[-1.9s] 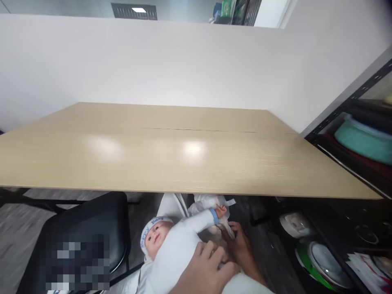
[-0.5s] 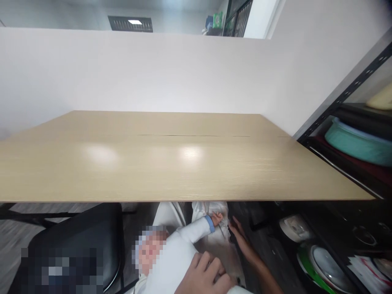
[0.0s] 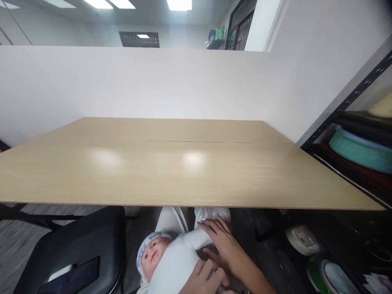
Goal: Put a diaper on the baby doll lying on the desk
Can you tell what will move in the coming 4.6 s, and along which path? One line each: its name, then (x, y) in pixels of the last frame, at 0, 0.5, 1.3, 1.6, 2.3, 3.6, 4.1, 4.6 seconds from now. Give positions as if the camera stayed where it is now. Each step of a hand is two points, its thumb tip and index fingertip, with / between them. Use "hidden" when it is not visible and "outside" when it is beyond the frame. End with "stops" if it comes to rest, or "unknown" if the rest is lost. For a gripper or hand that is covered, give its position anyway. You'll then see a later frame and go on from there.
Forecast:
baby doll in white outfit: (183, 274) (174, 279) (198, 215) (196, 197) (194, 161) (190, 145) stops
left hand: (177, 257)/(190, 254) (167, 254)/(166, 223) (158, 195)/(158, 187) (164, 179)/(159, 176) (170, 151)/(165, 153) (169, 145)/(165, 139) (167, 145)/(163, 137) (159, 148)/(157, 143)
right hand: (206, 251)/(198, 228) (197, 253)/(185, 245) (230, 185)/(229, 179) (224, 181)/(224, 178) (215, 156)/(216, 155) (215, 149)/(216, 143) (215, 146)/(215, 143) (222, 152)/(223, 146)

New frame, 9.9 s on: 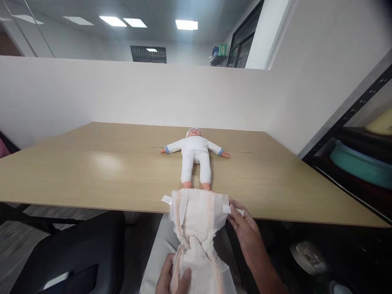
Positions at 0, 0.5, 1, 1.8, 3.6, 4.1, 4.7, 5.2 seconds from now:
baby doll in white outfit: (195, 149) (195, 149) (195, 149) (195, 149) (193, 136) (193, 137) (191, 143) (191, 148)
white diaper with orange print: (197, 245) (196, 244) (192, 238) (191, 234) hidden hidden (193, 178) (190, 170)
right hand: (232, 207)/(229, 202) (204, 216)/(199, 205) (192, 219)/(190, 200) (197, 219)/(191, 201) unknown

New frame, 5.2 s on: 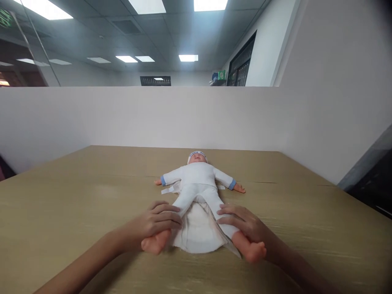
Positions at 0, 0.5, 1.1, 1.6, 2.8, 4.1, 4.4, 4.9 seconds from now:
white diaper with orange print: (198, 222) (198, 222) (198, 215) (200, 185) (197, 191) (198, 199) stops
left hand: (166, 241)/(186, 232) (164, 240)/(187, 238) (184, 220)/(183, 222) (189, 168)/(186, 172) (188, 172)/(185, 177) (220, 190)/(215, 182) (220, 192)/(215, 183) (220, 191)/(217, 172)
right hand: (232, 226)/(220, 225) (233, 231)/(217, 232) (224, 226)/(213, 223) (212, 169)/(209, 171) (225, 194)/(227, 193) (228, 186)/(236, 196) (226, 180)/(231, 191) (213, 174)/(215, 182)

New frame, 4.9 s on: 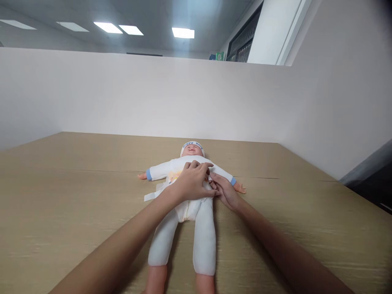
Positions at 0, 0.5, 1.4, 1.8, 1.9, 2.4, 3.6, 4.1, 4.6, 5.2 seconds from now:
white diaper with orange print: (188, 203) (188, 197) (186, 199) (188, 194) (188, 195) (189, 199) (188, 201) (190, 199) (192, 198) (188, 195)
left hand: (218, 194)/(214, 169) (207, 174)/(216, 166) (204, 174)/(215, 166) (162, 177)/(164, 177) (158, 185)/(156, 187) (156, 192)/(145, 198) unknown
right hand: (210, 173)/(212, 181) (204, 172)/(209, 184) (211, 191)/(203, 176) (213, 194)/(203, 179) (213, 194)/(204, 179) (173, 183)/(172, 171) (173, 171)/(177, 178) (175, 170)/(189, 179) (184, 174)/(188, 174) (190, 244)/(185, 254)

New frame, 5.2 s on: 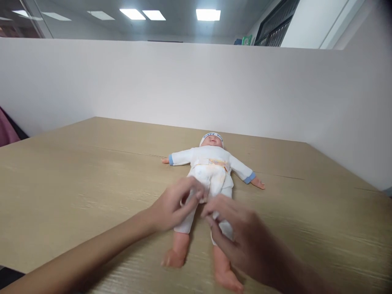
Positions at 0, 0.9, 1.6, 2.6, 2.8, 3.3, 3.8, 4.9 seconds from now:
left hand: (203, 194)/(203, 198) (203, 195)/(197, 199) (202, 191)/(193, 187) (200, 190)/(198, 188) (197, 183)/(195, 188) (196, 183)/(194, 188) (195, 186)/(192, 188) (173, 171)/(171, 170)
right hand: (213, 216)/(209, 223) (214, 210)/(213, 203) (219, 202)/(224, 191) (214, 194)/(217, 201) (216, 194)/(216, 198) (220, 191)/(229, 208) (221, 195)/(228, 207) (243, 178)/(245, 185)

